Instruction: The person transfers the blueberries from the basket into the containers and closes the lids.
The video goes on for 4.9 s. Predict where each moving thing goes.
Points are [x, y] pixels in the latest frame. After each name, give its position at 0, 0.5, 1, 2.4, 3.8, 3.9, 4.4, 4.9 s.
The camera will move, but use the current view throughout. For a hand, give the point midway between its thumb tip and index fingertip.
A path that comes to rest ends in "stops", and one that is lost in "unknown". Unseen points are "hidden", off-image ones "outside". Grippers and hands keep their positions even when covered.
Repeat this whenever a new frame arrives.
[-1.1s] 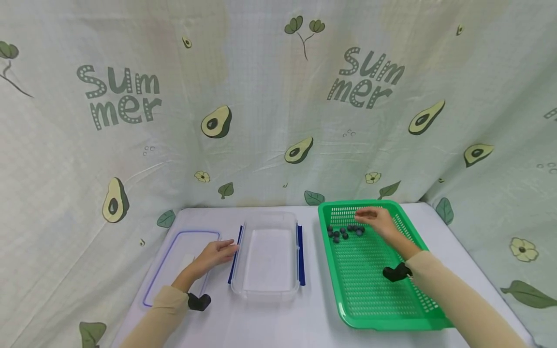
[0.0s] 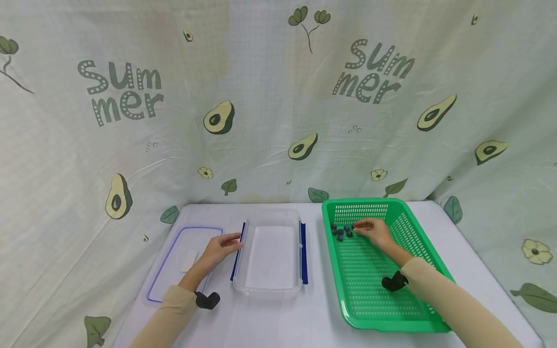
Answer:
blueberry: [349, 234] [349, 234] [350, 234] [358, 222] [331, 204] [326, 204] [302, 208] [290, 214]
right hand: [358, 230] [354, 234] [354, 235] [364, 222] [335, 207] [330, 207] [305, 211] [294, 216]

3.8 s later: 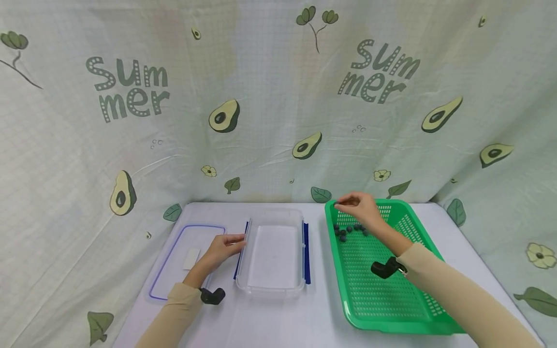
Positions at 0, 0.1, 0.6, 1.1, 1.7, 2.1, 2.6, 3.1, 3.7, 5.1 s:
blueberry: [336, 203] [331, 203] [307, 207] [295, 213] [285, 221] [281, 224] [280, 229] [277, 237] stops
right hand: [339, 206] [334, 206] [310, 210] [298, 215] [287, 224] [283, 228] [282, 232] [285, 226] [301, 211] [350, 214]

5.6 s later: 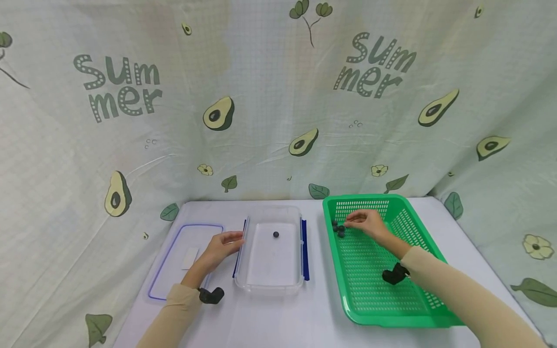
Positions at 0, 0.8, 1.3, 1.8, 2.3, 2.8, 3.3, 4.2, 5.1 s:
blueberry: [341, 235] [340, 234] [339, 234] [339, 233] [345, 223] [345, 213] [335, 203] [299, 203] [274, 215]
right hand: [350, 224] [347, 235] [345, 236] [345, 236] [350, 226] [351, 215] [340, 203] [305, 203] [283, 215]

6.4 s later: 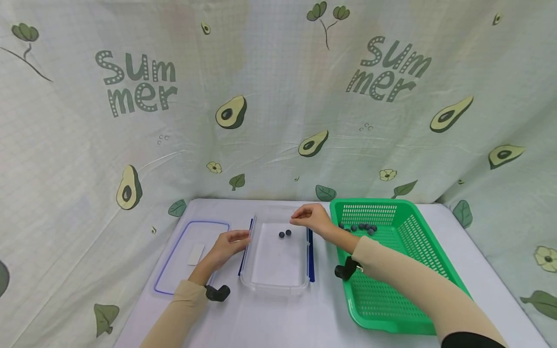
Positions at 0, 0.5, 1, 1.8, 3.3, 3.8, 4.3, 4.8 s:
right hand: [293, 222] [307, 212] [333, 206] [370, 211] [377, 231] [376, 232] [376, 232] [376, 228]

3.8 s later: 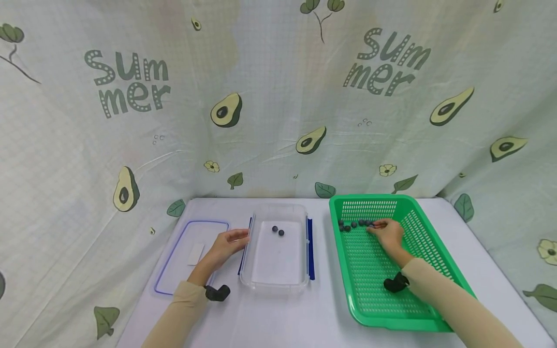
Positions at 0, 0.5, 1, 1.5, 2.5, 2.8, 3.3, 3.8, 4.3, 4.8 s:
blueberry: [369, 228] [370, 229] [368, 224] [367, 221] [349, 217] [340, 215] [322, 211] [307, 212] [297, 214] [291, 217]
right hand: [376, 228] [377, 229] [376, 224] [374, 219] [354, 217] [344, 216] [328, 212] [314, 212] [304, 215] [297, 220]

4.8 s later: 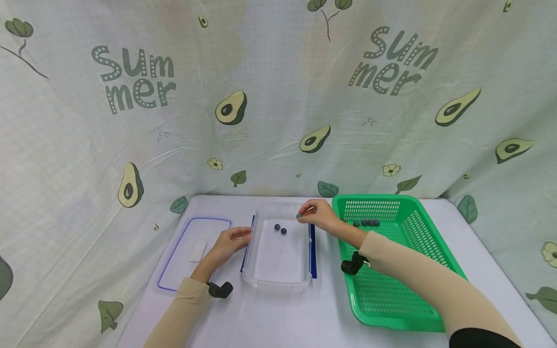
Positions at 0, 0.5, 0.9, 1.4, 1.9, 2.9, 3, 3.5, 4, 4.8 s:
blueberry: [298, 216] [293, 221] [289, 224] [265, 267] stops
right hand: [301, 219] [295, 225] [291, 228] [291, 230] [293, 224] [321, 207] [324, 207] [339, 210] [350, 214] [357, 226]

